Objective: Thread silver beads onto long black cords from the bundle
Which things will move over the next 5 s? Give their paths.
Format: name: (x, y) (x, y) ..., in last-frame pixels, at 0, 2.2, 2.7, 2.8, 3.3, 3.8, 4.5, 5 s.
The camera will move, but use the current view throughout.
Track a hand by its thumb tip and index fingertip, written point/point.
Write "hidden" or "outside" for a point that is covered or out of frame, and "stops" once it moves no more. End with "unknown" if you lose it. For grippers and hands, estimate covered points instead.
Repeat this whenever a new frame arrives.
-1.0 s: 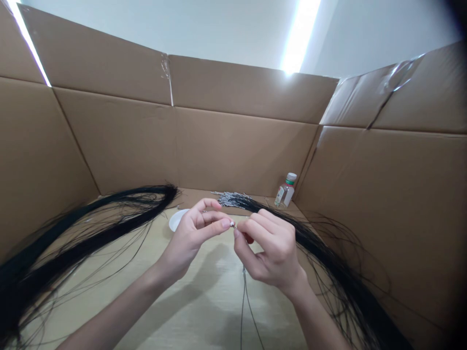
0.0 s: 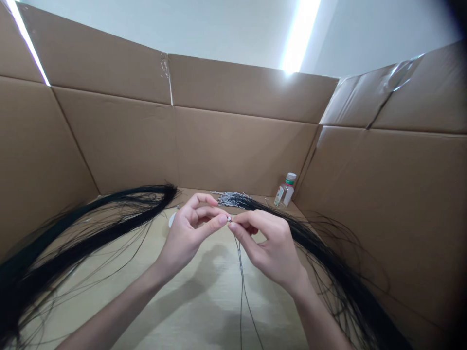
thin black cord: (242, 269) (237, 249) (269, 242) (277, 244) (290, 229) (281, 228) (274, 241) (254, 265)
right hand: (233, 225)/(231, 230) (232, 188)/(232, 193) (260, 184)/(258, 197) (270, 183)/(266, 196) (277, 181)/(270, 184) (266, 176)/(261, 188) (255, 189)/(249, 194) (241, 197)/(238, 206)

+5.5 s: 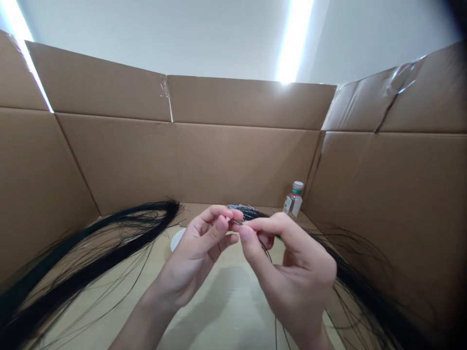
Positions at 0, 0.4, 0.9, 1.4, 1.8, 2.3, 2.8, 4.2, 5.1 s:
thin black cord: (276, 323) (275, 321) (262, 264) (259, 261) (258, 260) (256, 259) stops
right hand: (247, 229)/(244, 237) (245, 229)/(244, 240) (242, 230)/(238, 235) (239, 229)/(235, 233) (240, 228)/(236, 234) (238, 228)/(234, 236) (239, 226)/(234, 230) stops

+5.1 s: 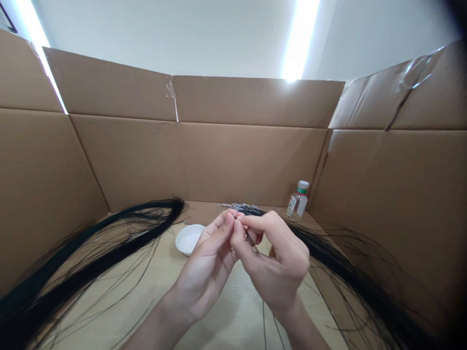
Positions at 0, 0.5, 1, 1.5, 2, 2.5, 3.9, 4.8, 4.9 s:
thin black cord: (257, 252) (262, 300) (255, 284) (258, 289) (260, 295) (258, 292) (251, 272) (231, 263) (236, 265)
small silver bead: (235, 216) (237, 215) (233, 214) (235, 214) (236, 214) (235, 216) hidden (228, 249) (233, 253)
left hand: (236, 214)/(244, 219) (237, 211)/(246, 217) (232, 209)/(239, 214) (235, 210)/(241, 215) (236, 210)/(241, 214) (236, 209)/(243, 217) (231, 213)/(236, 215) (207, 199)/(209, 207) (213, 202)/(215, 210)
right hand: (241, 220)/(237, 228) (244, 220)/(240, 224) (247, 221)/(241, 230) (249, 220)/(244, 234) (250, 220)/(244, 234) (247, 220)/(239, 226) (234, 214)/(229, 221) (231, 223)/(227, 224) (229, 217)/(225, 210)

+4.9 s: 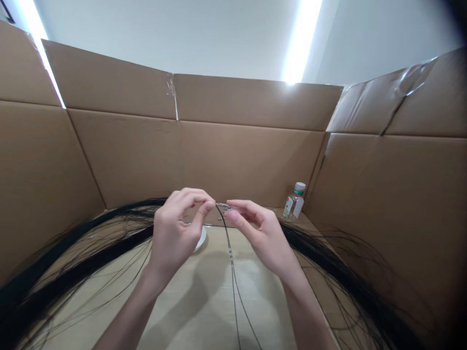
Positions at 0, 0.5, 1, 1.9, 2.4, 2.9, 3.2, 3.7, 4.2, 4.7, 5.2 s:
thin black cord: (232, 262) (246, 266) (248, 271) (257, 268) (258, 269) (268, 316) (269, 321) (258, 266) (261, 272) stops
left hand: (211, 201)/(213, 209) (209, 200)/(212, 197) (201, 239)/(199, 233) (197, 229)/(195, 224) (206, 219)/(204, 222) (220, 232)/(224, 226) (228, 246)/(225, 236) (232, 245)/(231, 235) (233, 245)/(225, 237) (232, 243)/(224, 235) (230, 240)/(232, 234)
right hand: (227, 215)/(223, 208) (230, 210)/(228, 207) (229, 213)/(226, 215) (236, 211)/(235, 221) (233, 211)/(233, 218) (240, 235)/(236, 246) (239, 243)/(236, 254) (239, 242)/(238, 256) (238, 243)/(235, 257) stops

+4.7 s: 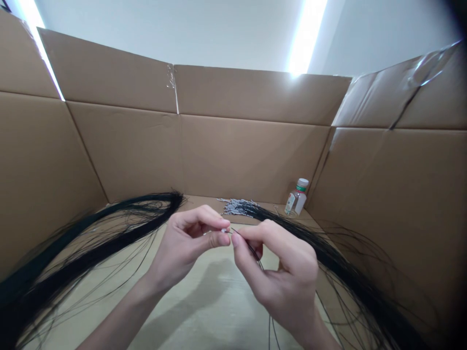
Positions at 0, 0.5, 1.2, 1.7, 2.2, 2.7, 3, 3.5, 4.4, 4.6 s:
thin black cord: (261, 266) (262, 265) (263, 263) (262, 262) (261, 259) (268, 306) (266, 300) stops
left hand: (233, 237)/(226, 230) (232, 234)/(233, 229) (233, 234)/(234, 226) (232, 233)/(234, 227) (229, 230)/(234, 226) stops
right hand: (239, 236)/(234, 249) (241, 236)/(236, 248) (241, 235)/(240, 250) (242, 234)/(238, 247) (241, 231)/(236, 242) (239, 231)/(232, 239) (241, 229)/(234, 239) (238, 231)/(233, 241) stops

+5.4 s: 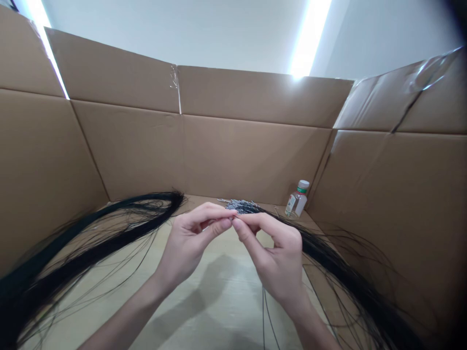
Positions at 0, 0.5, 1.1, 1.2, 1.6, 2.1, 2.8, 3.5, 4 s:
thin black cord: (263, 290) (254, 280) (262, 285) (263, 284) (264, 287) (256, 288) (249, 278) (242, 284) (245, 288)
left hand: (233, 220)/(239, 217) (225, 213)/(223, 206) (230, 221)/(227, 215) (231, 221)/(228, 215) (230, 223)/(229, 218) (219, 227)/(227, 210) (214, 228)/(222, 201) (216, 235)/(220, 205) (213, 228)/(217, 198)
right hand: (237, 223)/(230, 226) (243, 219)/(243, 214) (242, 228)/(244, 240) (242, 228)/(246, 240) (241, 228)/(244, 242) (232, 227)/(231, 225) (227, 226)/(222, 229) (223, 232)/(223, 239) (229, 231)/(230, 240)

